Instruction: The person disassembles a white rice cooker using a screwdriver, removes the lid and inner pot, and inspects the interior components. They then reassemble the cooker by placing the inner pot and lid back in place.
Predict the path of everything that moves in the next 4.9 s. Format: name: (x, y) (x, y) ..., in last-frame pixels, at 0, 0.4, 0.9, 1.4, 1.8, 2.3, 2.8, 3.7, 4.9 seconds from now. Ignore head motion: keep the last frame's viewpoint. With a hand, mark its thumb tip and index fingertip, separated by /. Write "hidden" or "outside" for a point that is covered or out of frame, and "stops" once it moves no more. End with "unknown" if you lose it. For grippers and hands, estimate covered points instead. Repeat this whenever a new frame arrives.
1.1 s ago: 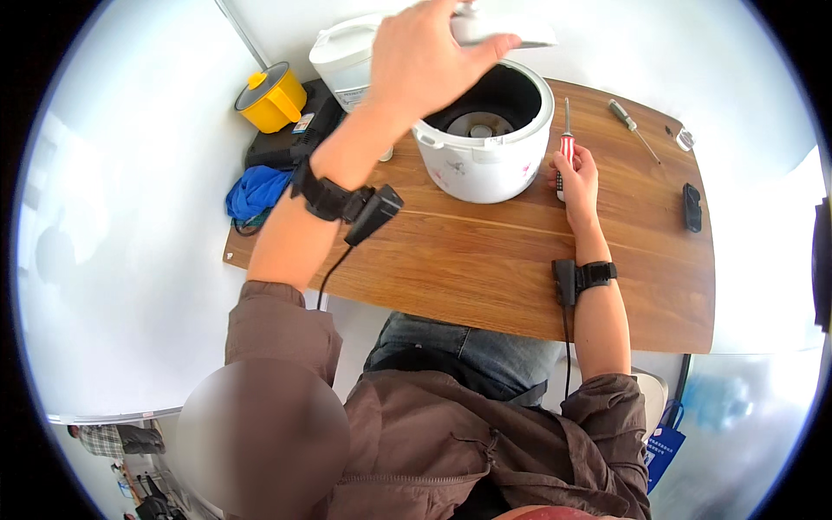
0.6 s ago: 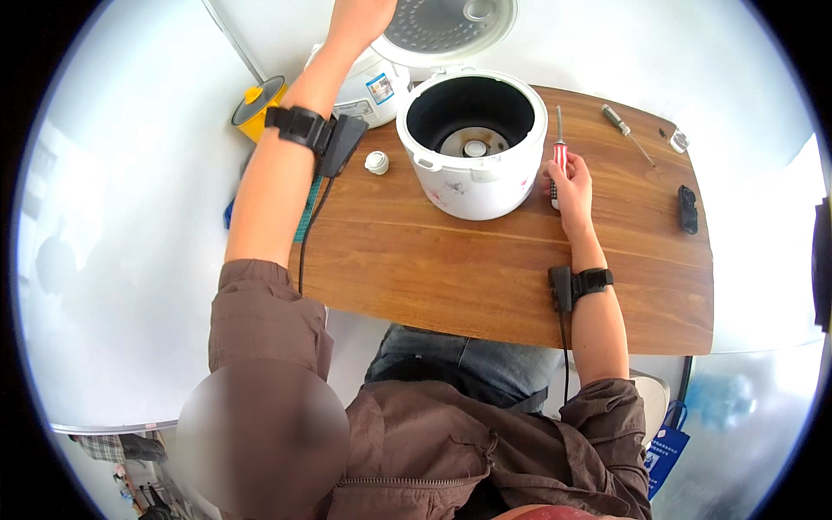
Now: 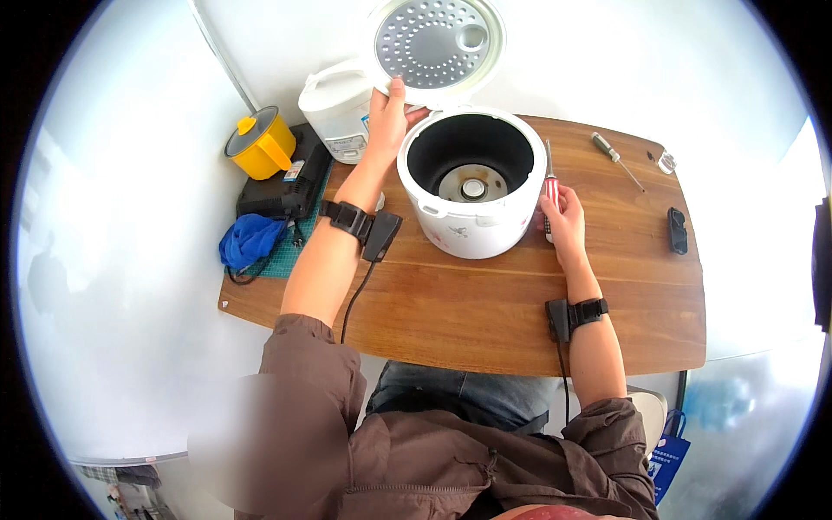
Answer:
white rice cooker lid with perforated metal plate: (433, 43) (427, 50) (437, 53) (440, 53) (439, 49) (437, 47) (439, 54) (434, 64) (428, 59)
grey-handled screwdriver: (615, 157) (615, 157) (615, 157) (615, 157) (615, 157) (615, 157) (615, 157) (615, 157) (591, 156)
red-and-white striped screwdriver: (551, 190) (556, 197) hidden hidden hidden hidden hidden hidden (543, 258)
left hand: (396, 78)/(403, 70) (394, 93)/(406, 83) (401, 98)/(419, 90) (404, 98)/(423, 89) (403, 101)/(418, 90) (391, 99)/(418, 91) (376, 90)/(403, 83) (364, 86)/(398, 79) (357, 94)/(381, 87)
right hand: (543, 196)/(547, 188) (546, 193)/(550, 186) (553, 195)/(555, 186) (552, 201)/(556, 181) (552, 200)/(555, 186) (553, 198)/(558, 182) (553, 195)/(552, 186) (538, 216)/(542, 207) (591, 165)/(597, 150)

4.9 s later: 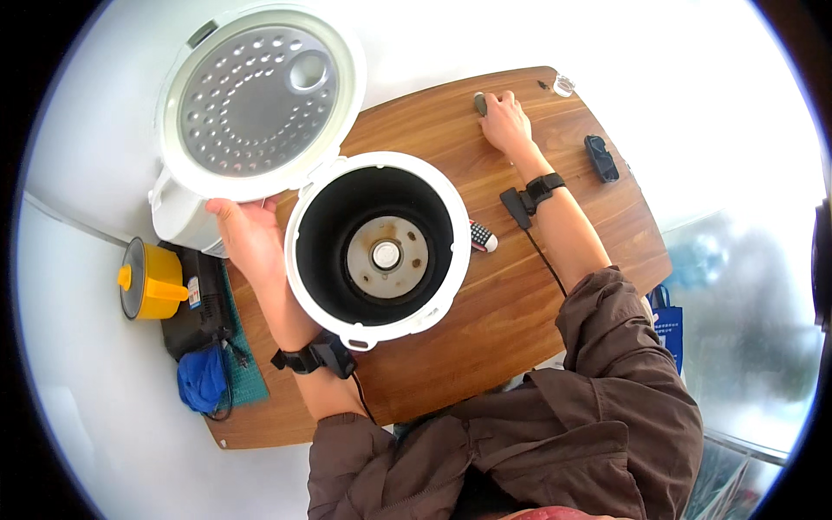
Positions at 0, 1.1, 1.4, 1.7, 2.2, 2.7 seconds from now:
white rice cooker lid with perforated metal plate: (260, 104) (272, 113) (270, 111) (283, 125) (279, 124) (276, 128)
grey-handled screwdriver: (482, 108) (92, 171) (105, 329) (183, 396) (174, 418) (174, 439)
left hand: (201, 208)/(224, 164) (195, 203)/(230, 143) (197, 203)/(237, 144) stops

